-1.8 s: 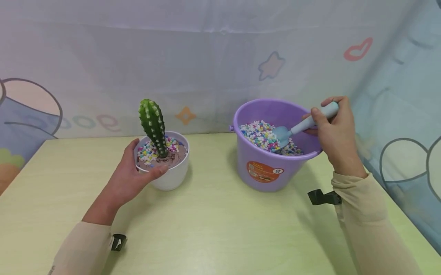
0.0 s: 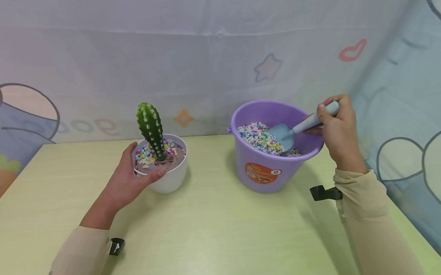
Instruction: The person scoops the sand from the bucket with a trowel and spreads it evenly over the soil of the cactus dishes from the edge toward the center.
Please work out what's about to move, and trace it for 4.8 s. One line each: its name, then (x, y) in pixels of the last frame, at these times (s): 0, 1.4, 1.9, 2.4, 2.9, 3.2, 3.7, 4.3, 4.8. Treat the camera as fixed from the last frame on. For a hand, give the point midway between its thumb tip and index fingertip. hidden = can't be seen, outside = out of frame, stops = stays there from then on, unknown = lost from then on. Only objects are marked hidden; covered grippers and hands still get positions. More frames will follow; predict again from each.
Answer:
right hand: (315, 106) (310, 106) (310, 105) (306, 110) (306, 108) (305, 108) (301, 114) (300, 111) (297, 115)

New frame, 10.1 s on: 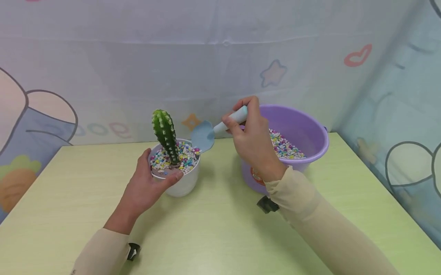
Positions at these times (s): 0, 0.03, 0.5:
light blue trowel: (218, 128) (219, 128) (211, 135)
right hand: (227, 115) (226, 116) (215, 134)

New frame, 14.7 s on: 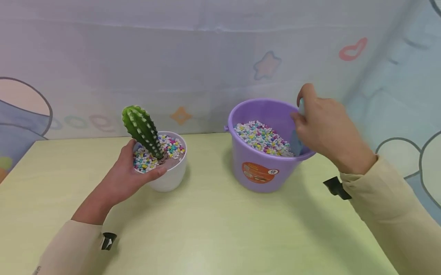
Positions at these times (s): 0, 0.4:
right hand: (294, 110) (306, 106)

